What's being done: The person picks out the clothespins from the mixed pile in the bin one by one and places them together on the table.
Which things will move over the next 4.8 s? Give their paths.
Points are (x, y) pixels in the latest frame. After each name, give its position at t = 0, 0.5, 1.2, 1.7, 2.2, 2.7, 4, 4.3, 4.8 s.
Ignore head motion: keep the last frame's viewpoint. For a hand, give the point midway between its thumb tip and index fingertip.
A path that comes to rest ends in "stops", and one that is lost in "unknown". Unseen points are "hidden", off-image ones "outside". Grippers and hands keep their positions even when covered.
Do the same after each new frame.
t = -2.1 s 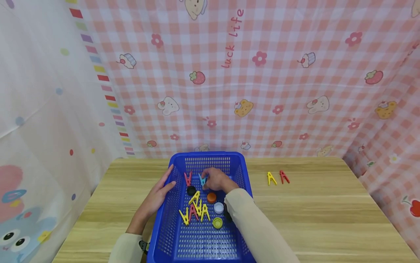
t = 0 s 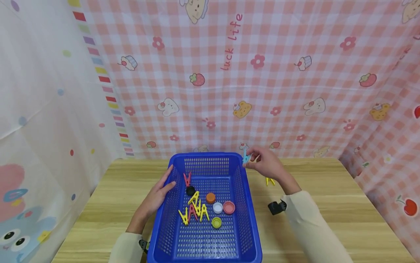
light blue clothespin: (246, 157) (274, 167) (300, 178) (299, 182) (296, 183) (295, 183) (294, 176) stops
right hand: (243, 160) (268, 167) (291, 177) (291, 182) (289, 182) (293, 177) (288, 176) stops

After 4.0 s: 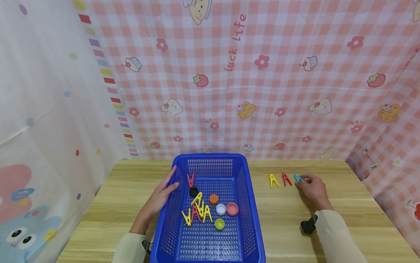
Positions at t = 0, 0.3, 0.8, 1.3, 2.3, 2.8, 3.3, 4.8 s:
right hand: (293, 178) (291, 177) (291, 177) (297, 174) (262, 146) (230, 143) (200, 167) (197, 192)

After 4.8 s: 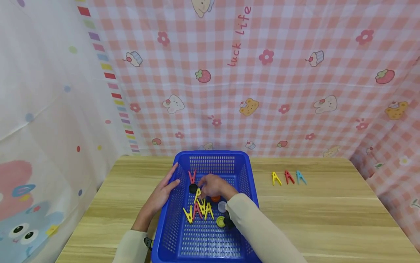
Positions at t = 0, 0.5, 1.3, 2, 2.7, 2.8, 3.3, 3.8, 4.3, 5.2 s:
yellow clothespin: (198, 194) (198, 193) (198, 194) (198, 193) (199, 190) (199, 189) (200, 185) (200, 183) (199, 175) (215, 162)
right hand: (198, 190) (194, 192) (197, 191) (195, 193) (197, 189) (197, 189) (197, 184) (197, 181) (196, 174) (210, 161)

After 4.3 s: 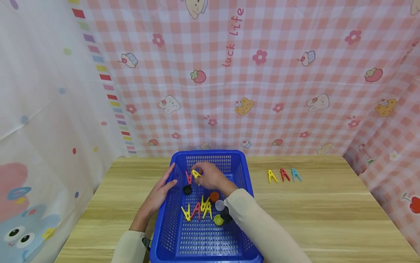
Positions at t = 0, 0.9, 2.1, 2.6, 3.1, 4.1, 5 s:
yellow clothespin: (196, 175) (212, 161) (285, 154) (307, 164) (311, 170) (306, 171) (306, 171)
right hand: (193, 174) (207, 160) (277, 153) (297, 161) (303, 168) (299, 170) (299, 170)

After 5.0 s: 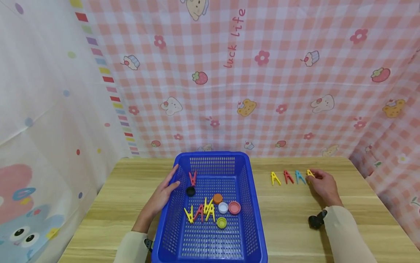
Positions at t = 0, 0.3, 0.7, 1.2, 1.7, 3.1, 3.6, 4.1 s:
right hand: (303, 172) (302, 171) (302, 171) (303, 171) (307, 168) (219, 149) (193, 180) (197, 191)

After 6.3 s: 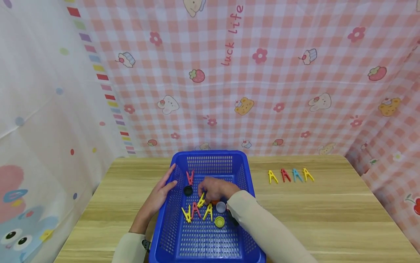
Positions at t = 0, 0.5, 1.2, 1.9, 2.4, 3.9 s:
yellow clothespin: (201, 200) (201, 200) (202, 200) (199, 188) (205, 178) (273, 149)
right hand: (203, 198) (203, 199) (204, 197) (201, 187) (206, 179) (270, 151)

